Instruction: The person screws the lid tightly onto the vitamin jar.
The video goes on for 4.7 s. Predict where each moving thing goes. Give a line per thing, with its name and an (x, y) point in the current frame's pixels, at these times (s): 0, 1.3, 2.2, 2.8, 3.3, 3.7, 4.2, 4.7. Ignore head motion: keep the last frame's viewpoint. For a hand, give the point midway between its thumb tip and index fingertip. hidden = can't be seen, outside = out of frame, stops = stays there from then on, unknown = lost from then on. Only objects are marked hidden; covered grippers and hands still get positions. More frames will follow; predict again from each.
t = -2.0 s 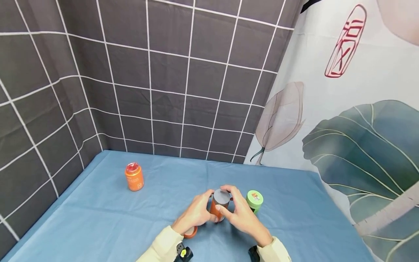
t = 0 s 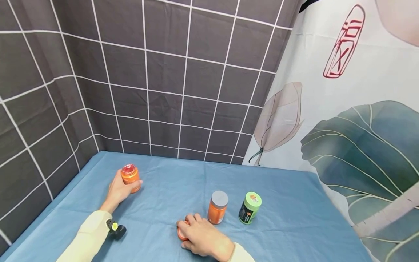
orange vitamin jar: (131, 178) (180, 206) (182, 210) stops
orange jar lid: (183, 232) (192, 210) (184, 197) stops
left hand: (134, 177) (187, 210) (191, 210) stops
right hand: (181, 241) (188, 212) (184, 199) stops

